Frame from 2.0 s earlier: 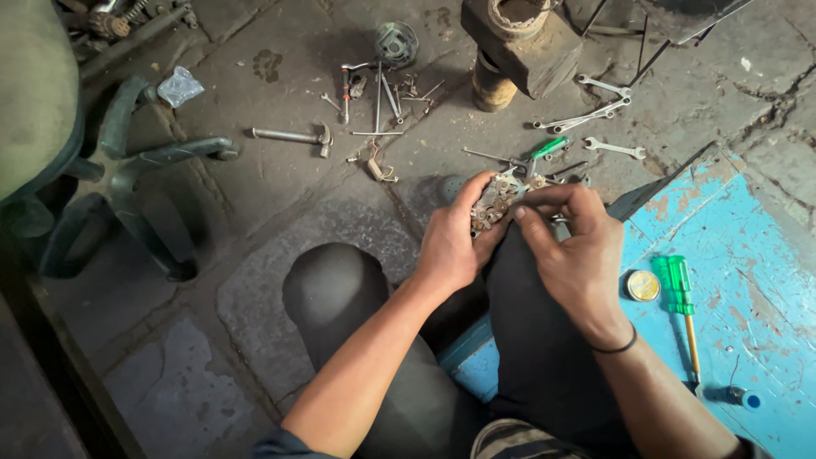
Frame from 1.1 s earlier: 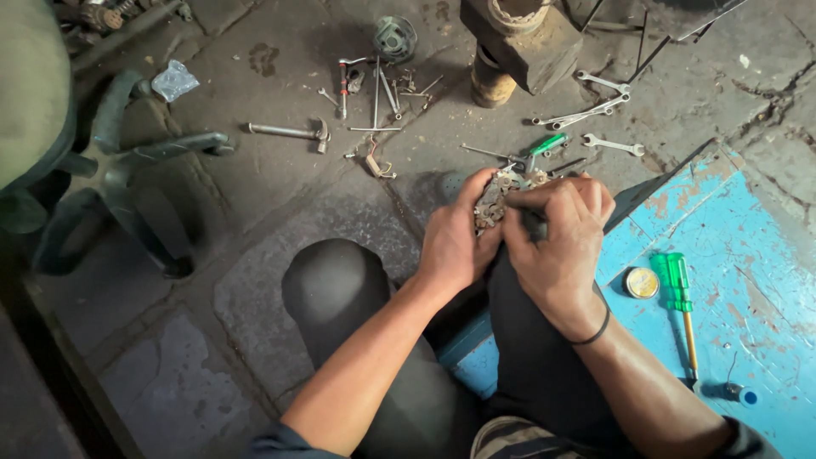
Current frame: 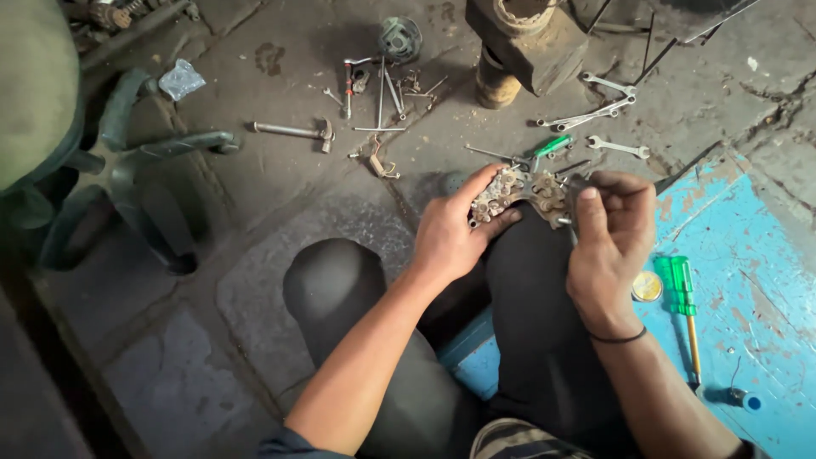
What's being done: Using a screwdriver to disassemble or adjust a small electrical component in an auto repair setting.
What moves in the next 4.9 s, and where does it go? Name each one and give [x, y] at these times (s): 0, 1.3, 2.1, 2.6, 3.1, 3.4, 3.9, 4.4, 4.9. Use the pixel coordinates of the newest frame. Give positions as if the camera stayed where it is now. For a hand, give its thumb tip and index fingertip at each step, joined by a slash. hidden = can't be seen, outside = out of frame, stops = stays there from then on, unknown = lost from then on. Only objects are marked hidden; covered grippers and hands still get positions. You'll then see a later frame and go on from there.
metal alternator rectifier assembly: [514, 190] [483, 189] [477, 189] [471, 187] [473, 186] [479, 180] [446, 208] [444, 215] [444, 217]
small gray piece of sandpaper: [573, 208] [566, 190] [540, 170] [542, 171] [543, 171] [544, 171] [499, 175] [449, 189] hidden
left hand: [517, 216]/[502, 164] [479, 197]/[465, 183] [473, 195]/[464, 188] [475, 194]/[464, 183] [475, 194]/[461, 176] [472, 191]/[446, 169] [426, 158]/[451, 169] [414, 158]/[463, 166] [418, 164]/[451, 178]
right hand: [584, 190]/[597, 183] [578, 181]/[575, 166] [541, 168]/[551, 149] [500, 188]/[508, 177] [506, 186]/[519, 177] [548, 179]/[543, 146] [499, 180]/[510, 168] [456, 190]/[460, 181] [451, 194]/[468, 191]

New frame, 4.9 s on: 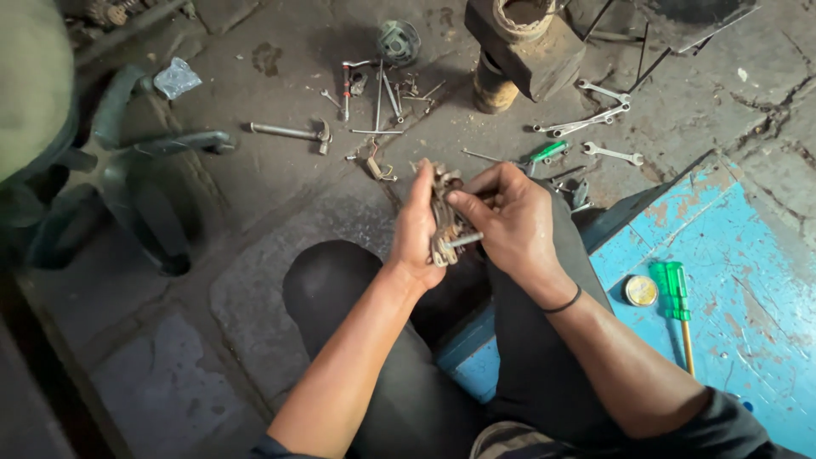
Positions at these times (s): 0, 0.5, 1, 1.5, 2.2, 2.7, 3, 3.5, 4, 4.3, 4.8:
metal alternator rectifier assembly: [445, 219] [456, 231] [456, 228] [448, 219] [453, 226] [459, 231] [463, 237] [462, 236] [458, 235] [452, 235] [429, 217]
left hand: [420, 166]/[452, 181] [438, 170]/[491, 184] [436, 168]/[477, 187] [420, 162]/[456, 181] [427, 164]/[474, 187] [430, 170]/[471, 188] [437, 172]/[485, 187] [435, 176]/[485, 193] [427, 175]/[466, 191] [420, 175]/[475, 190] [387, 164]/[443, 188]
right hand: [453, 197]/[470, 194] [458, 184]/[475, 186] [456, 184]/[475, 185] [453, 189]/[472, 190] [458, 187]/[475, 187] [463, 187]/[479, 187] [465, 186]/[481, 187] [460, 189]/[480, 190] [462, 190]/[480, 191] [456, 193]/[474, 194] [473, 190]/[490, 188]

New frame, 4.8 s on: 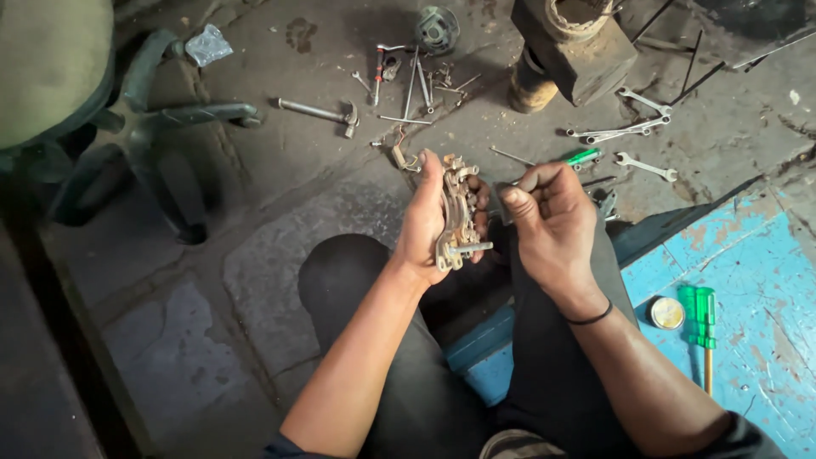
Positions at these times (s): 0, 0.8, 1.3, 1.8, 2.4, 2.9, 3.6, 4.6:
metal alternator rectifier assembly: [458, 214] [470, 222] [467, 221] [467, 220] [461, 216] [468, 223] stops
small gray piece of sandpaper: [502, 204] [483, 187] [477, 193] [475, 200] [497, 200] [479, 191] [484, 197] [487, 201]
left hand: [420, 155]/[475, 186] [447, 160]/[477, 179] [440, 163]/[478, 173] [440, 161]/[480, 173] [429, 162]/[466, 176] [444, 171]/[468, 182] [460, 168]/[477, 189] [448, 168]/[485, 183]
right hand: [506, 191]/[524, 190] [482, 191]/[497, 190] [475, 196]/[492, 195] [478, 197]/[499, 196] [500, 193]/[506, 159] [480, 198]/[485, 182] [485, 203]/[500, 196] [484, 211]/[501, 206]

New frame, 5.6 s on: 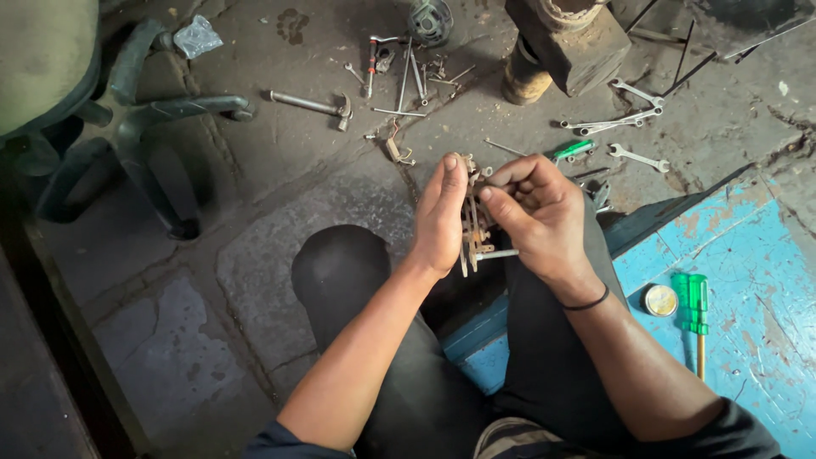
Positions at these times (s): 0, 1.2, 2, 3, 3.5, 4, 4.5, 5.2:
metal alternator rectifier assembly: [473, 218] [467, 210] [465, 211] [458, 209] [453, 213] [455, 212] [454, 186] [458, 205]
small gray piece of sandpaper: [482, 189] [522, 177] [574, 164] [489, 189] [460, 217] [474, 215] [488, 212] [481, 211]
left hand: [449, 161]/[473, 181] [440, 155]/[472, 174] [444, 158]/[468, 176] [439, 152]/[453, 173] [439, 151]/[449, 171] [438, 154]/[447, 168] [476, 173]/[458, 166] [461, 171]/[451, 169]
right hand: [488, 192]/[498, 182] [527, 161]/[530, 158] [575, 155]/[570, 146] [498, 185]/[497, 175] [462, 228]/[465, 219] [458, 224]/[467, 223] [462, 214]/[467, 208] [464, 214]/[470, 211]

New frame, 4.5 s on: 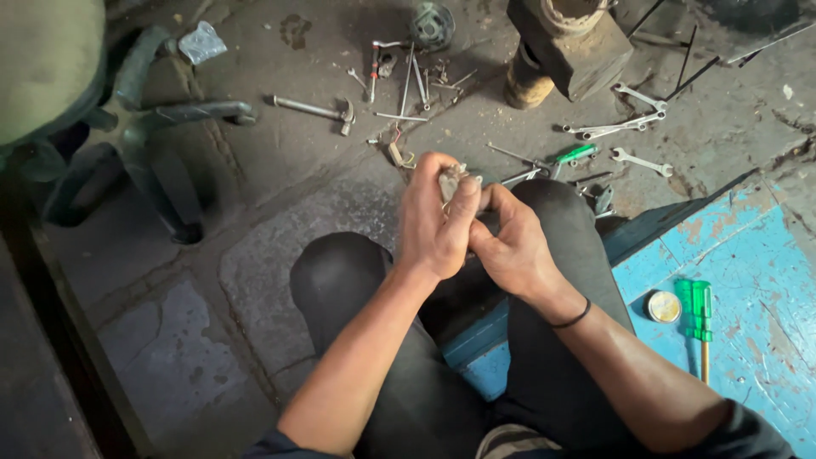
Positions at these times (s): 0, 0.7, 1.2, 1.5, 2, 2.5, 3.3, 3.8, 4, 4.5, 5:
metal alternator rectifier assembly: [453, 194] [457, 213] [456, 233] [452, 224] [462, 239] [455, 242] [451, 237] [455, 236] [449, 227] [450, 227] [457, 223]
small gray piece of sandpaper: [487, 219] [480, 219] [483, 204] [487, 214] [478, 213] [470, 216] [454, 213] [462, 202] [455, 221] [454, 222] [459, 226]
left hand: [475, 182]/[457, 174] [460, 180]/[451, 177] [455, 170]/[457, 186] [443, 163]/[449, 187] [464, 177]/[461, 185] [461, 175]/[453, 191] [445, 166]/[474, 184] [450, 167]/[485, 200] [440, 162]/[460, 176] [444, 165]/[457, 187] [451, 167]/[459, 193]
right hand: [461, 222]/[466, 215] [464, 222]/[469, 219] [464, 204]/[475, 207] [476, 217]/[478, 208] [463, 219]/[477, 219] [456, 224]/[470, 222] [449, 220]/[463, 218] [457, 210]/[470, 208] [454, 221]/[468, 221] [457, 223]/[472, 223] [461, 226]/[474, 224]

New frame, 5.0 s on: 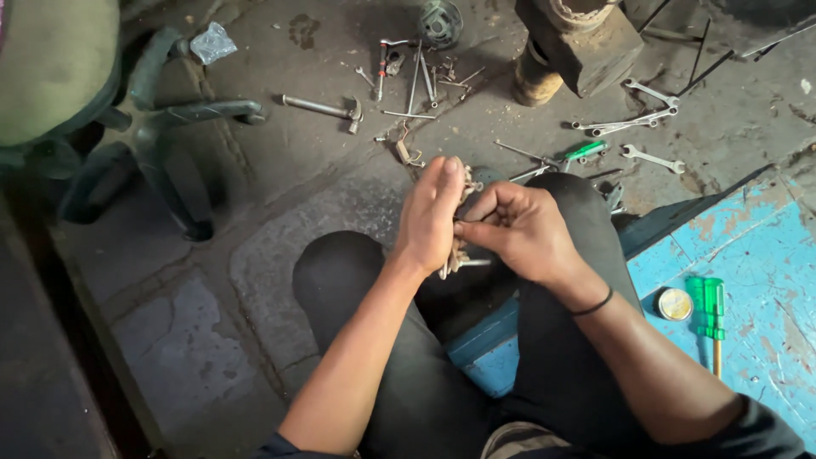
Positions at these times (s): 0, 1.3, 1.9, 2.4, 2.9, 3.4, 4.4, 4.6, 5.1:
metal alternator rectifier assembly: [458, 219] [442, 219] [443, 221] [439, 209] [433, 211] [435, 206] [447, 199] [446, 200] [454, 193]
small gray piece of sandpaper: [460, 222] [519, 182] [557, 181] [462, 218] [471, 235] [477, 254] [456, 211] [457, 213] [461, 202]
left hand: [451, 163]/[461, 189] [443, 159]/[447, 177] [446, 162]/[448, 178] [421, 149]/[445, 167] [424, 146]/[446, 173] [427, 143]/[447, 170] [431, 155]/[449, 153] [424, 154]/[448, 154] [440, 155]/[457, 160]
right hand: [463, 222]/[476, 220] [526, 166]/[511, 176] [555, 176]/[552, 177] [471, 203]/[464, 183] [480, 231]/[451, 216] [490, 243]/[458, 222] [454, 217]/[462, 216] [453, 221]/[465, 220] [454, 210]/[464, 211]

